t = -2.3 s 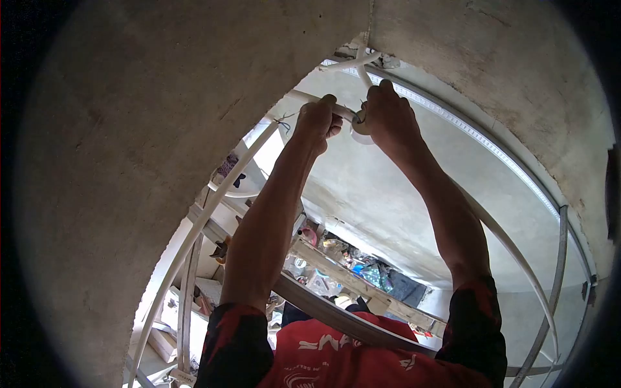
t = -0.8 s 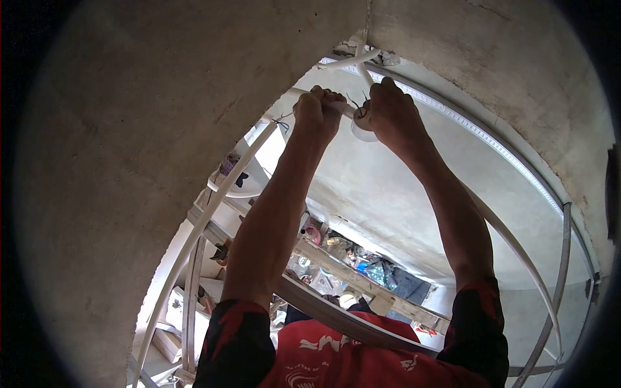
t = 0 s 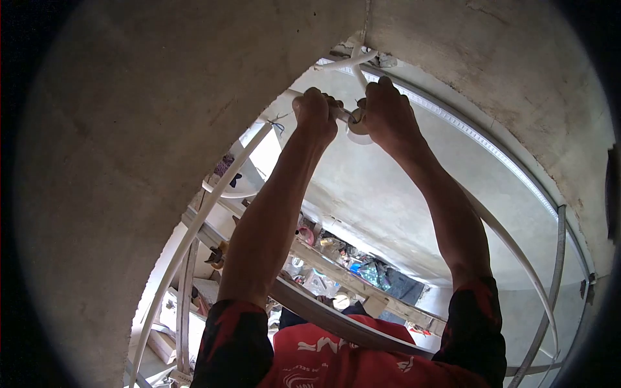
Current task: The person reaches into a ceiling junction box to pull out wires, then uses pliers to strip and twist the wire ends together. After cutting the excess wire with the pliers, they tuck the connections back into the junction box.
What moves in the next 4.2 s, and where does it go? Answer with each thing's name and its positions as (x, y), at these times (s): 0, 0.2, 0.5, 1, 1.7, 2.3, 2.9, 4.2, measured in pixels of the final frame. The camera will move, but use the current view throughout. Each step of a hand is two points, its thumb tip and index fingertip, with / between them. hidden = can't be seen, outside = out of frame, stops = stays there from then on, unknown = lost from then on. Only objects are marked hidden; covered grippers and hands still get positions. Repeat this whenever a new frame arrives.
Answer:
short straight white conduit: (293, 94) (290, 97) (292, 93) (291, 97) (291, 98) (299, 97) (313, 99) (300, 85)
thin electrical wire ends: (360, 116) (360, 116) (360, 116) (360, 116) (360, 116) hidden hidden (398, 112)
left hand: (318, 90)/(322, 92) (318, 97)/(323, 96) (318, 91)/(319, 94) (320, 91)/(316, 97) (321, 98)/(322, 100) (330, 91)/(333, 96) (359, 96)/(365, 100) (348, 92)/(345, 96)
right hand: (360, 104)/(370, 98) (361, 109)/(369, 103) (358, 105)/(368, 98) (360, 112)/(371, 106) (351, 111)/(364, 103) (360, 100)/(371, 96) (371, 99)/(380, 97) (454, 170)/(456, 167)

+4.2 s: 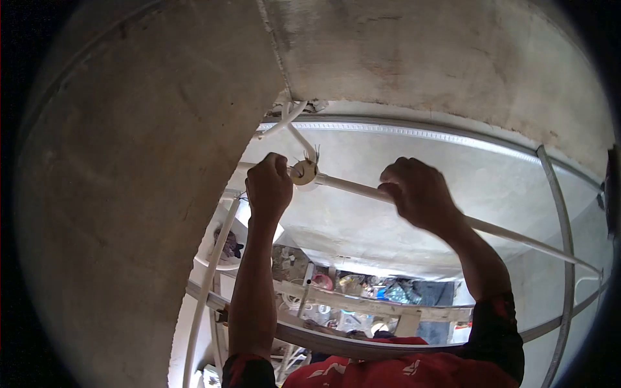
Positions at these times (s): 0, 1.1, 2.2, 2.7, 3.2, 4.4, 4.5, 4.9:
round white junction box: (305, 174) (293, 184) (296, 185) (295, 185) (297, 185) (300, 185) (300, 186) (305, 183)
curved white conduit: (302, 141) (293, 132) (307, 127) (306, 130) (305, 132) (304, 146) (304, 145) (306, 139)
thin electrical wire ends: (309, 165) (294, 167) (295, 165) (294, 167) (294, 169) (295, 169) (296, 169) (304, 170)
left hand: (281, 156)/(282, 159) (292, 168)/(282, 172) (297, 169)/(288, 166) (291, 161)/(285, 169) (289, 160)/(286, 168) (291, 159)/(288, 166) (289, 160)/(286, 167) (317, 192)/(297, 170)
right hand: (387, 184)/(389, 180) (302, 165)/(294, 158) (301, 154)/(299, 159) (304, 165)/(297, 156) (300, 159)/(293, 155) (309, 156)/(302, 165) (305, 150)/(300, 161) (301, 144)/(305, 152)

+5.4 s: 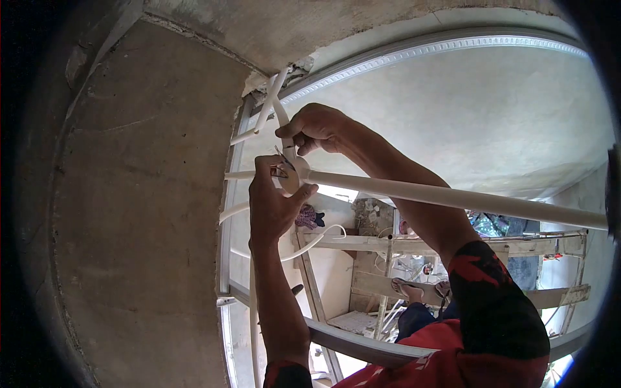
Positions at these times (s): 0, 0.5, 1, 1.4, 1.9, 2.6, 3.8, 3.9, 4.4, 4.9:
right hand: (274, 129)/(282, 134) (274, 132)/(285, 136) (282, 139)/(293, 146) (283, 135)/(293, 141) (276, 125)/(297, 132) (284, 131)/(297, 137) (290, 134)/(296, 137) (291, 137)/(298, 142) (286, 129)/(286, 138) (275, 129)/(282, 140)

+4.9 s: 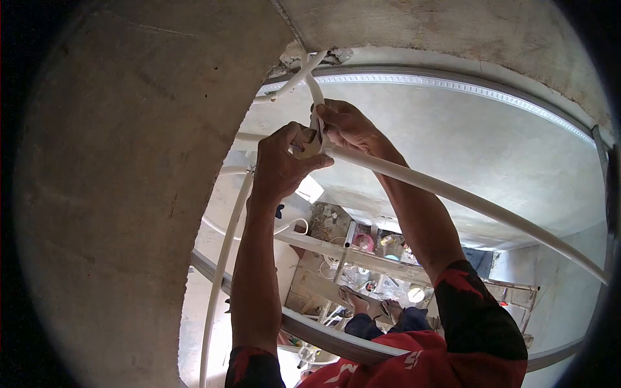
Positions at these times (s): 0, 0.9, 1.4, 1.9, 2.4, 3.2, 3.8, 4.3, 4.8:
left hand: (325, 159)/(310, 140) (313, 137)/(302, 134) (309, 135)/(307, 135) (310, 129)/(303, 134) (314, 100)/(304, 99) (300, 140)/(297, 135) (301, 130)/(299, 127) (303, 129)/(300, 129) (301, 134)/(299, 132)
right hand: (313, 100)/(311, 113) (331, 119)/(336, 93) (308, 148)/(315, 119) (314, 139)/(319, 118) (318, 142)/(320, 118) (327, 181)/(337, 164) (308, 103)/(315, 101) (323, 130)/(313, 126) (302, 104)/(297, 98)

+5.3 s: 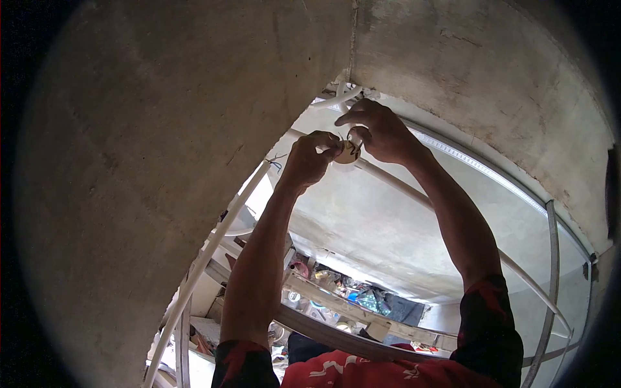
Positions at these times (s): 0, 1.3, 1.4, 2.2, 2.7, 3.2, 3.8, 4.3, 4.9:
right hand: (354, 128)/(343, 123) (338, 132)/(342, 130) (340, 125)/(344, 123) (348, 126)/(350, 126) (365, 137)/(364, 134) (362, 126)/(365, 124) (355, 128)/(353, 130) (360, 129)/(348, 127) (358, 130)/(363, 130)

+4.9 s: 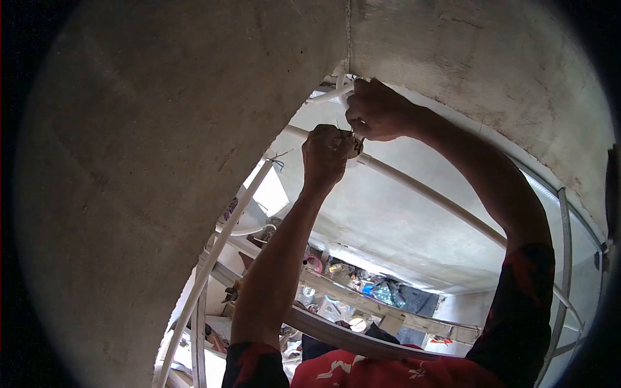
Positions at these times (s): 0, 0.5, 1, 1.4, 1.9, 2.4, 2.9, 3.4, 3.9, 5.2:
left hand: (351, 136)/(345, 137) (349, 135)/(343, 135) (350, 134)/(344, 136) (348, 135)/(343, 135) (347, 137)/(343, 138) (344, 135)/(343, 134) (331, 142)/(333, 144) (335, 143)/(335, 120) (326, 135)/(333, 113) (426, 325)/(431, 294)
right hand: (359, 123)/(365, 122) (355, 119)/(364, 116) (355, 122)/(362, 121) (354, 133)/(359, 128) (375, 140)/(370, 139) (418, 194)/(415, 182) (453, 290)/(452, 279) (460, 305)/(462, 295) (469, 296)/(473, 284) (490, 298)/(495, 278)

